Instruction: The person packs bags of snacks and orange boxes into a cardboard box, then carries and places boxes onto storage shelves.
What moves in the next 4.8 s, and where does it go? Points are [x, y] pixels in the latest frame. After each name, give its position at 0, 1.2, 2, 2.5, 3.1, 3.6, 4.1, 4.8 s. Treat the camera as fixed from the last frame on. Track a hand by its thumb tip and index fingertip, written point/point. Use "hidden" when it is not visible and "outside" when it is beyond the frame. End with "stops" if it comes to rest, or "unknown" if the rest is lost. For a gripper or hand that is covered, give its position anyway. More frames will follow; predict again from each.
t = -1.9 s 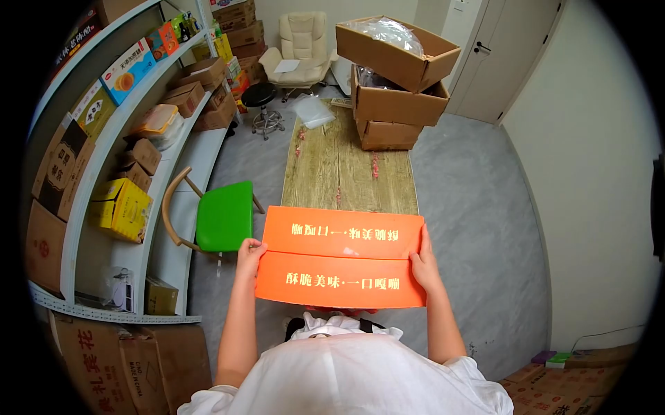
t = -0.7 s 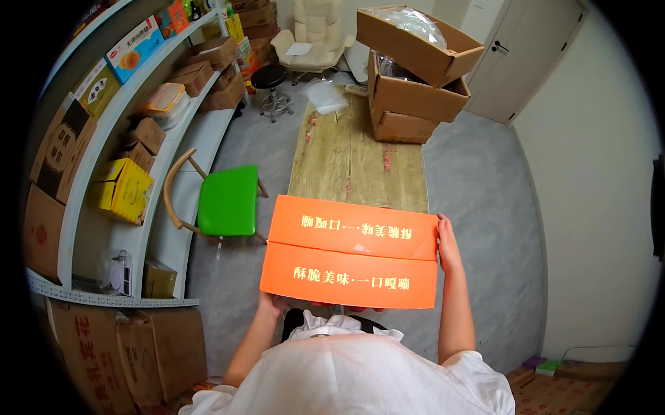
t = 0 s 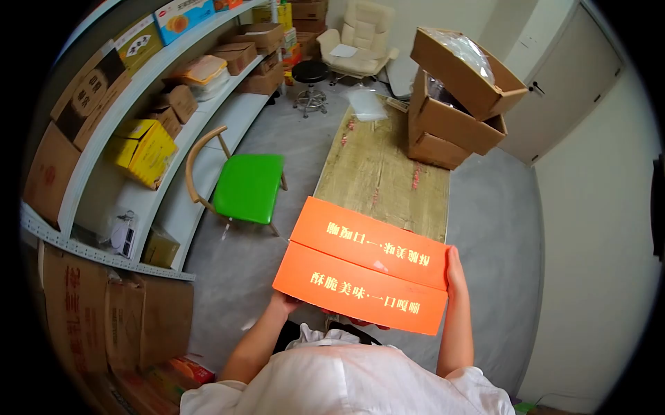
orange snack box: [365, 266] [177, 283] [178, 235] [190, 241] [197, 244] [204, 230] [182, 217] [178, 210]
left hand: [291, 269]/[304, 267] [152, 318]/[159, 309] [145, 266]/[154, 263] [153, 254]/[161, 251] [162, 234]/[171, 235] [170, 220]/[177, 220] [168, 227]/[169, 223] [179, 228]/[169, 225]
right hand: [453, 246]/[441, 246] [202, 231]/[213, 231] [208, 199]/[213, 201] [225, 218]/[231, 223] [226, 246]/[232, 249] [225, 239]/[230, 237] [199, 236]/[206, 217] [181, 224]/[179, 208]

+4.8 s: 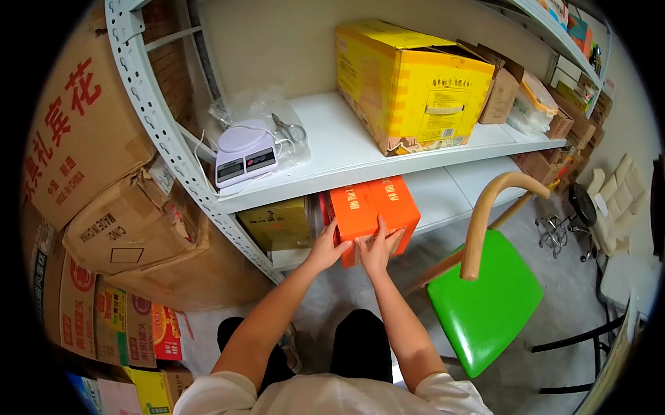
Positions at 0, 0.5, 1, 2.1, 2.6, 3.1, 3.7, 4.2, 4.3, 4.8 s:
gold liquor box: [276, 224] [284, 224] [290, 222] [278, 261] [280, 262] [301, 282] [268, 92] hidden hidden hidden
left hand: [349, 243]/[334, 216] [264, 197]/[249, 189] [268, 202]/[247, 199] [244, 299]/[216, 282] [235, 287]/[224, 279] [225, 280]/[225, 273] unknown
right hand: [356, 240]/[384, 217] [362, 220]/[383, 198] [313, 225]/[325, 198] [304, 314]/[307, 313] [341, 251]/[338, 254] [368, 285]/[353, 279] [548, 236]/[480, 237] unknown

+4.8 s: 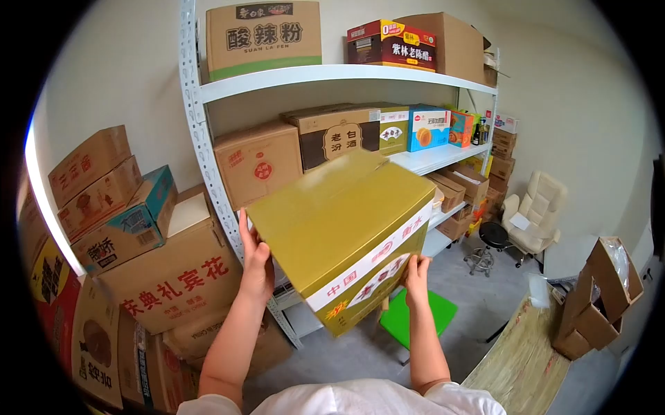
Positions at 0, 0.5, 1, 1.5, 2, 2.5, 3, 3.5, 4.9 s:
gold liquor box: [343, 237] [411, 93] [419, 56] [391, 37] [371, 34] [367, 37] [364, 61] [364, 61] hidden
left hand: [260, 244]/[247, 211] [357, 67]/[324, 45] [381, 21]/outside [365, 38]/[348, 16] [342, 56]/[341, 39] [338, 60]/[337, 48] [348, 163]/[347, 147] [313, 331]/[308, 320] [321, 318]/[317, 313]
right hand: [413, 257]/[412, 258] [467, 128]/[463, 130] [439, 73]/[441, 79] [408, 57]/[424, 58] [381, 67]/[395, 56] [378, 74]/[388, 64] [362, 153]/[364, 148] [325, 291]/[323, 291] [323, 314]/[324, 311]

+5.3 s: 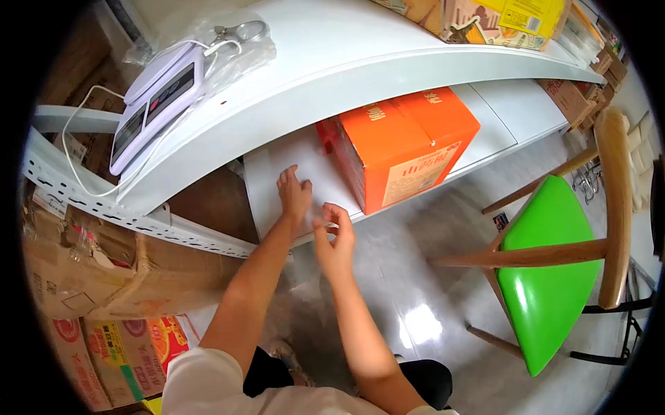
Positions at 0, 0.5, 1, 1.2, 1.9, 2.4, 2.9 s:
blue cloth: hidden hidden [302, 158] [320, 190] [309, 197] [311, 197] [336, 215]
left hand: [306, 181]/[293, 167] [290, 140]/[278, 130] [317, 170]/[315, 177] [324, 225]/[318, 217] [280, 187]/[277, 183] [308, 210]/[305, 205] [323, 227]/[330, 220]
right hand: [317, 220]/[324, 206] [350, 237]/[354, 227] [352, 237]/[355, 230] [356, 237]/[358, 234] [362, 233]/[367, 229] [352, 234]/[358, 230] [322, 237]/[323, 228]

